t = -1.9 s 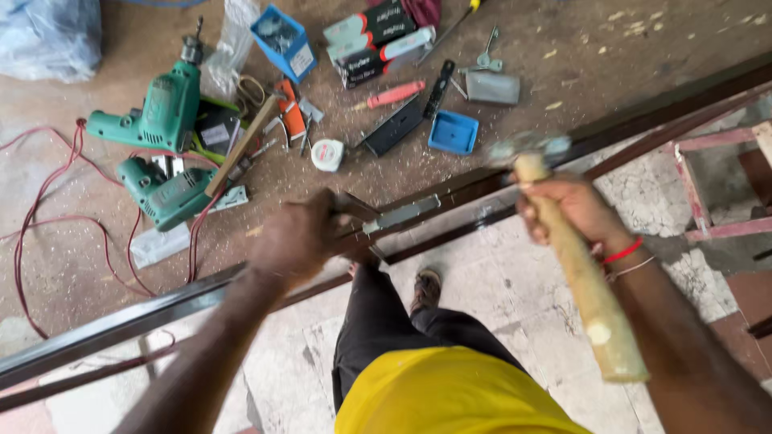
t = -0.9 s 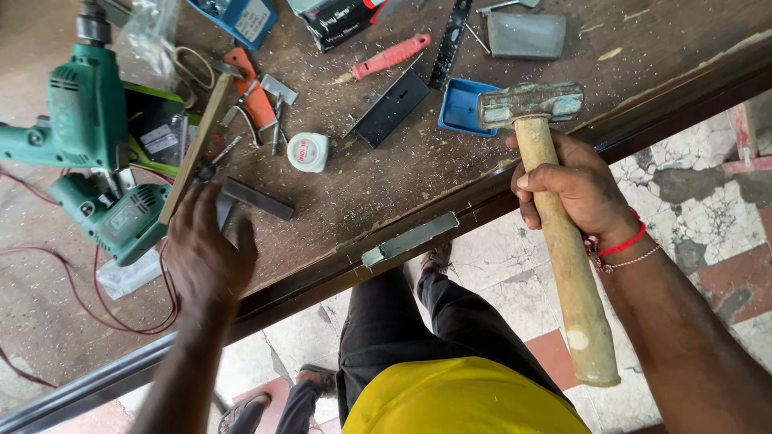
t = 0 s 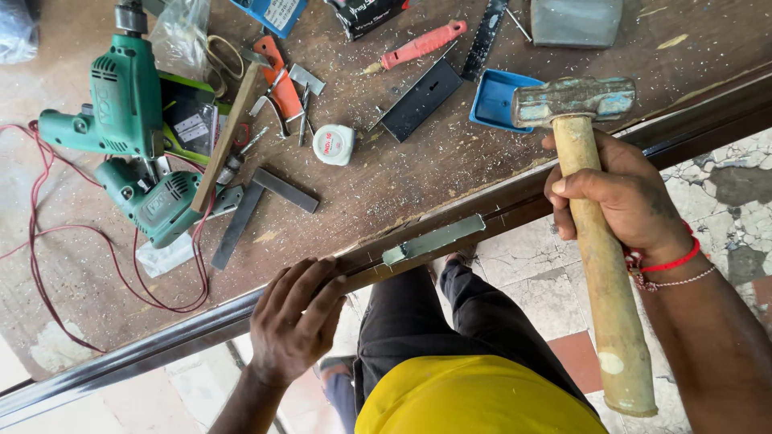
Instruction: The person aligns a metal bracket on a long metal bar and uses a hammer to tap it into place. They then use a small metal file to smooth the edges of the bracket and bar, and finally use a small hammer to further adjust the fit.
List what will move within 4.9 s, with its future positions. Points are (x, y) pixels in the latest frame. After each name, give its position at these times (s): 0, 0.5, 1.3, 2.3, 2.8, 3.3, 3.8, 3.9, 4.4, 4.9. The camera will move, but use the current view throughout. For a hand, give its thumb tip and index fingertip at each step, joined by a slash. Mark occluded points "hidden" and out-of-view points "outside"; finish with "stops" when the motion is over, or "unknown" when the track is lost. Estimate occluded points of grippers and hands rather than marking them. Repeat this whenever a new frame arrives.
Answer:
heavy hammer with pale wooden handle: (595, 231) (591, 231) (588, 215) (589, 226) (580, 214) (582, 214) (580, 216) (581, 217) (581, 217) (582, 210)
long dark brown metal frame bar: (434, 241) (431, 243) (430, 242) (438, 235) (432, 225) (429, 225) (429, 228) (430, 228) (424, 229) (435, 225)
left hand: (346, 292)/(339, 276) (369, 275)/(344, 240) (365, 270)/(339, 237) (376, 266)/(387, 245) (369, 261)/(386, 242) (386, 261)/(395, 235) (394, 257)/(397, 241) (395, 259)/(398, 240) (384, 263)/(362, 224) (388, 266)/(388, 246)
right hand: (568, 181)/(545, 146) (566, 179)/(544, 145) (563, 182)/(542, 147) (558, 175)/(536, 142) (553, 162)/(533, 131) stops

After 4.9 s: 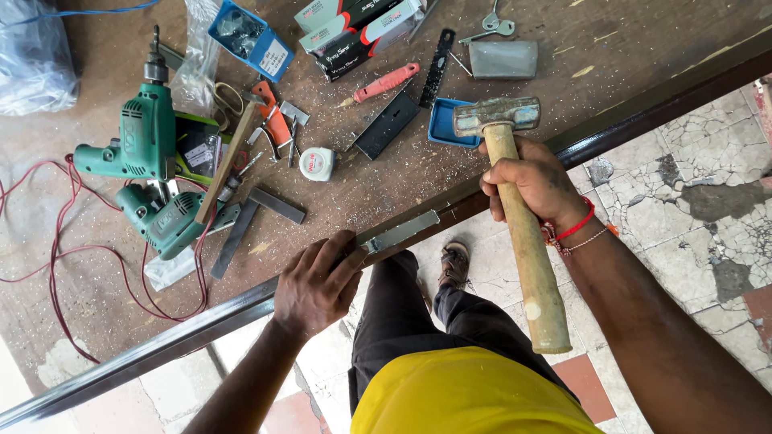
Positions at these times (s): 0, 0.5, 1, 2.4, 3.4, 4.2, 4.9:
heavy hammer with pale wooden handle: (520, 215) (517, 212) (516, 215) (464, 4) outside stops
L-shaped metal try square: (256, 213) (256, 213) (256, 213) (256, 213) (278, 167) (407, 225) (374, 236)
right hand: (492, 173)/(482, 154) (491, 172)/(480, 154) (491, 167)/(478, 150) outside (310, 194)/(300, 156) (410, 225)/(420, 221) (389, 234)/(404, 230)

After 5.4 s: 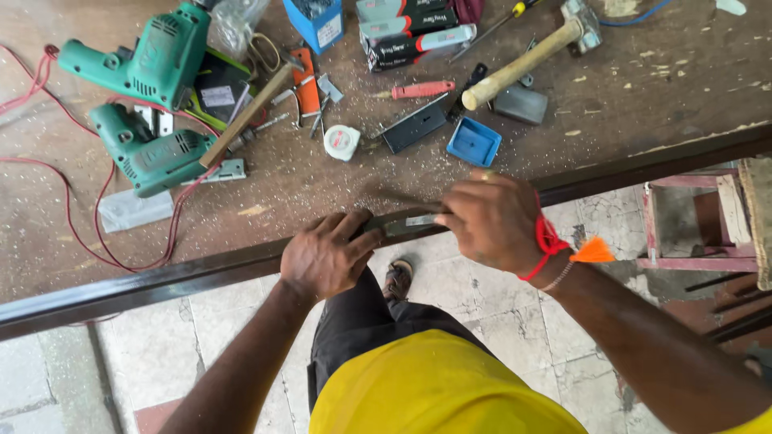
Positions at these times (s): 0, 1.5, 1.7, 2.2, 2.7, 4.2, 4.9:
L-shaped metal try square: (422, 205) (437, 229) (432, 228) (422, 226) (400, 228) (405, 232) (490, 230)
long dark brown metal frame bar: (416, 223) (424, 226) (440, 225) (413, 227) (412, 224) (401, 231) (406, 230)
left hand: (373, 254)/(380, 232) (401, 246)/(399, 209) (415, 236)/(419, 218) (364, 255)/(378, 232) (364, 257)/(384, 230) (343, 264)/(320, 236) (342, 257)/(319, 229)
right hand: (444, 220)/(466, 220) (454, 217)/(433, 234) (458, 252)/(472, 222) (425, 233)/(436, 225) (422, 227)/(426, 222) (410, 236)/(416, 226) (483, 234)/(476, 240)

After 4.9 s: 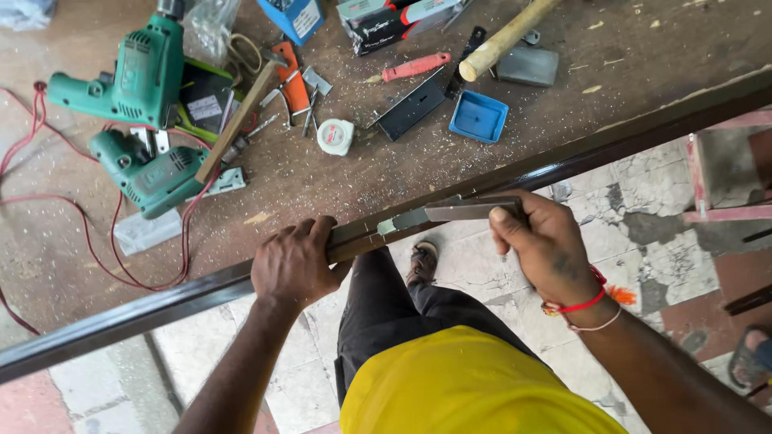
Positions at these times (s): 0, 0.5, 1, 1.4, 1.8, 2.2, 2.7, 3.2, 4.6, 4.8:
L-shaped metal try square: (497, 215) (508, 233) (504, 233) (489, 246) (485, 250) (470, 250) (474, 248) (397, 97) (399, 68) (399, 68)
left hand: (353, 255)/(328, 229) (367, 246)/(375, 220) (364, 244)/(382, 224) (370, 249)/(384, 230) (370, 249)/(383, 228) (372, 249)/(381, 221) (369, 255)/(378, 220) (376, 250)/(358, 215) stops
right hand: (492, 218)/(487, 224) (517, 205)/(511, 227) (507, 211)/(498, 229) (488, 209)/(477, 191) (501, 211)/(486, 204) (499, 216)/(488, 206) (501, 214)/(484, 201) (412, 74)/(422, 74) (403, 244)/(403, 221) (397, 243)/(400, 222)

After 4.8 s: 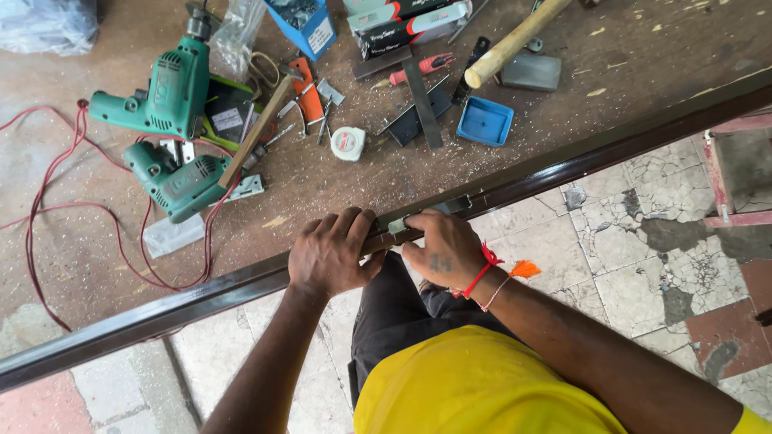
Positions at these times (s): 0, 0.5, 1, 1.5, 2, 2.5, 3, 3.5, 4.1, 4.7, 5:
left hand: (381, 254)/(366, 218) (383, 258)/(390, 228) (394, 266)/(398, 227) (389, 260)/(390, 228) (382, 251)/(357, 212) (388, 255)/(351, 237) (389, 256)/(358, 230) (386, 254)/(363, 224) (388, 251)/(391, 232) (388, 257)/(390, 227) (382, 264)/(396, 228)
right hand: (406, 245)/(409, 225) (412, 247)/(407, 229) (418, 250)/(411, 225) (419, 250)/(412, 225) (413, 252)/(409, 228) (413, 252)/(411, 234) (432, 227)/(427, 212) (405, 224)/(415, 212) (419, 216)/(409, 205) (427, 206)/(420, 199) (432, 202)/(427, 193)

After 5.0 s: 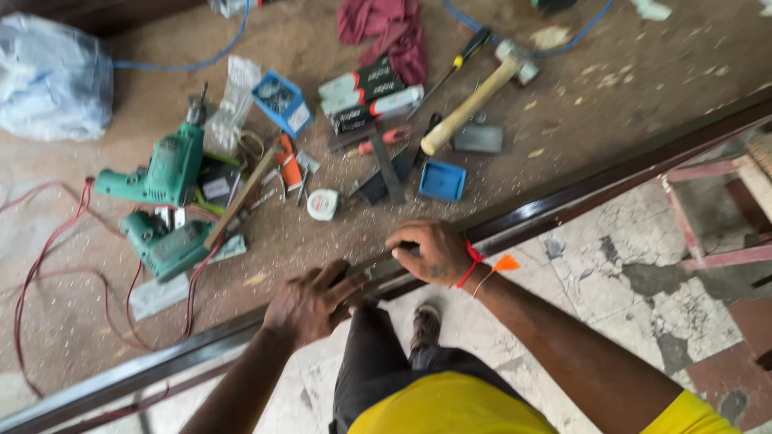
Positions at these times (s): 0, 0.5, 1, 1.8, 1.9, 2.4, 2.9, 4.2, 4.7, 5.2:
L-shaped metal try square: (376, 147) (374, 141) (464, 190) (405, 264) (400, 266) (392, 263) hidden hidden hidden hidden
right hand: (395, 243)/(391, 235) (381, 176)/(400, 133) (465, 223)/(452, 211) (422, 256)/(435, 254) (423, 256)/(437, 256) (410, 258)/(418, 260) (413, 257)/(417, 257) (414, 254)/(416, 251) (409, 256)/(415, 255) (382, 280)/(391, 258)

